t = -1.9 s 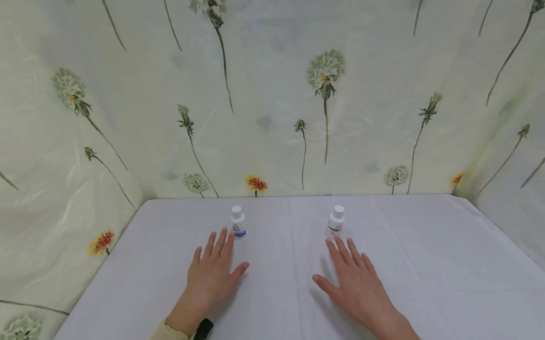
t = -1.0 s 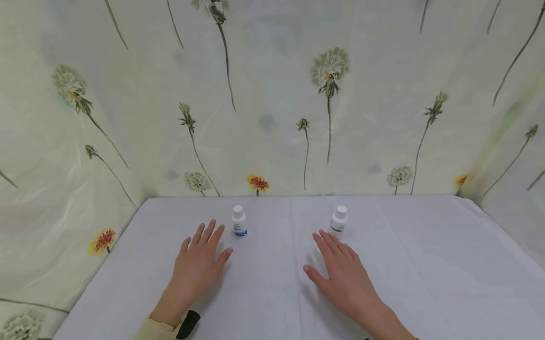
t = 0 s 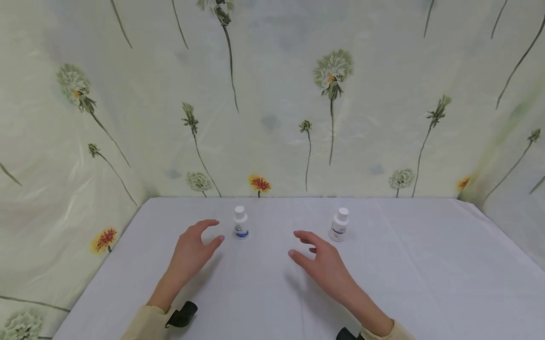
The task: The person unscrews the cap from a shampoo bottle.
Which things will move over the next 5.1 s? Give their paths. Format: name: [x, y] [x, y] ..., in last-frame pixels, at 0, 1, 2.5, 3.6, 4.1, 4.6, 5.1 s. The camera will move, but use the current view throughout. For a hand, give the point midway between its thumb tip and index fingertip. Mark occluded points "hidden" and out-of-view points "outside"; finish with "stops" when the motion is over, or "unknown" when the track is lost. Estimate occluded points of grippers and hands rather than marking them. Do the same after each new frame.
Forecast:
left hand: [233, 228] [236, 220] [243, 215] [247, 211] [248, 210] [253, 208] [254, 209]
right hand: [302, 240] [286, 233] [268, 227] [262, 224] [257, 224] [253, 222] [251, 223]

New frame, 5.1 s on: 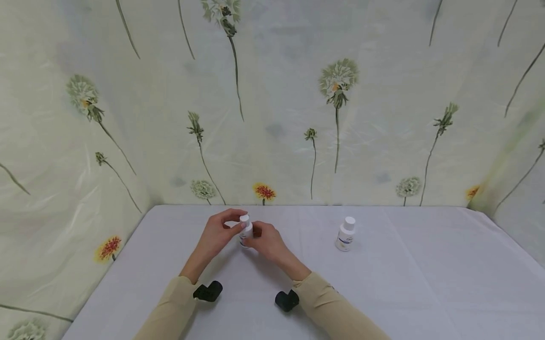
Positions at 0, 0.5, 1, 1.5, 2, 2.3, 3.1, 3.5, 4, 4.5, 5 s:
small white bottle with blue label: [246, 234] [248, 236] [250, 239] [253, 244] [258, 246] [262, 248] [269, 258] [272, 261] [277, 268] [285, 272] [295, 281]
white screw cap: [244, 219] [246, 220] [249, 221] [251, 225] [256, 227] [260, 229] [268, 237] [271, 241] [276, 247] [283, 250] [295, 258]
left hand: [258, 217] [260, 217] [263, 220] [265, 223] [270, 225] [274, 227] [281, 235] [284, 238] [290, 244] [297, 247] [308, 255]
right hand: [255, 231] [256, 233] [258, 237] [261, 240] [265, 242] [269, 244] [275, 254] [278, 257] [282, 263] [289, 266] [300, 274]

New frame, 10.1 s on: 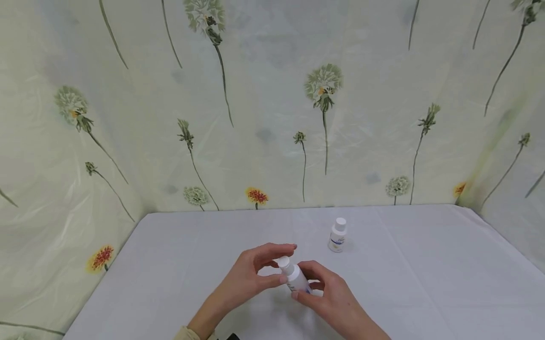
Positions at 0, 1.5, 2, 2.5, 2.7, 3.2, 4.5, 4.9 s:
left hand: [302, 260] [297, 261] [294, 264] [291, 265] [292, 261] [292, 264] stops

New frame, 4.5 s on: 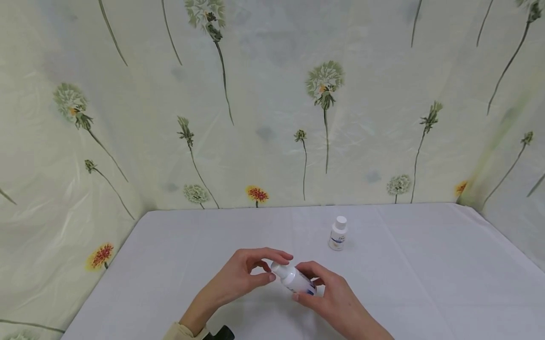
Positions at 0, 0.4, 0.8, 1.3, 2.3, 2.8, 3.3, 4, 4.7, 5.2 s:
small white bottle with blue label: [298, 281] [298, 282] [298, 283] [300, 283] [303, 279] [303, 278] [304, 277] [307, 277] [307, 275] [300, 270]
white screw cap: [278, 269] [279, 269] [277, 270] [276, 270] [273, 266] [273, 266] [273, 266] [269, 270] [262, 265] [253, 260]
left hand: [293, 265] [293, 266] [291, 267] [289, 266] [288, 263] [287, 261] [286, 263] [283, 269] [277, 262] [268, 259]
right hand: [302, 277] [302, 278] [302, 280] [304, 280] [307, 275] [307, 273] [307, 272] [312, 273] [312, 271] [306, 266]

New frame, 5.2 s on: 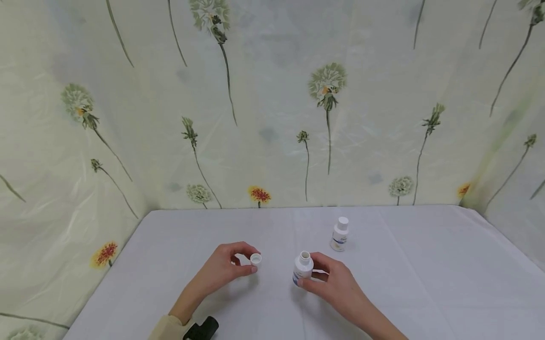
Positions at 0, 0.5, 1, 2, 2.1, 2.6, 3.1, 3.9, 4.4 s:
small white bottle with blue label: [302, 270] [292, 259] [285, 247] [266, 238] [264, 237] [259, 235] stops
white screw cap: [255, 260] [251, 254] [243, 244] [237, 240] [236, 240] [236, 238] [233, 241] stops
left hand: [270, 259] [265, 254] [258, 243] [251, 239] [250, 239] [248, 237] [246, 241] [244, 241] [238, 240]
right hand: [308, 266] [299, 254] [292, 244] [275, 233] [273, 233] stops

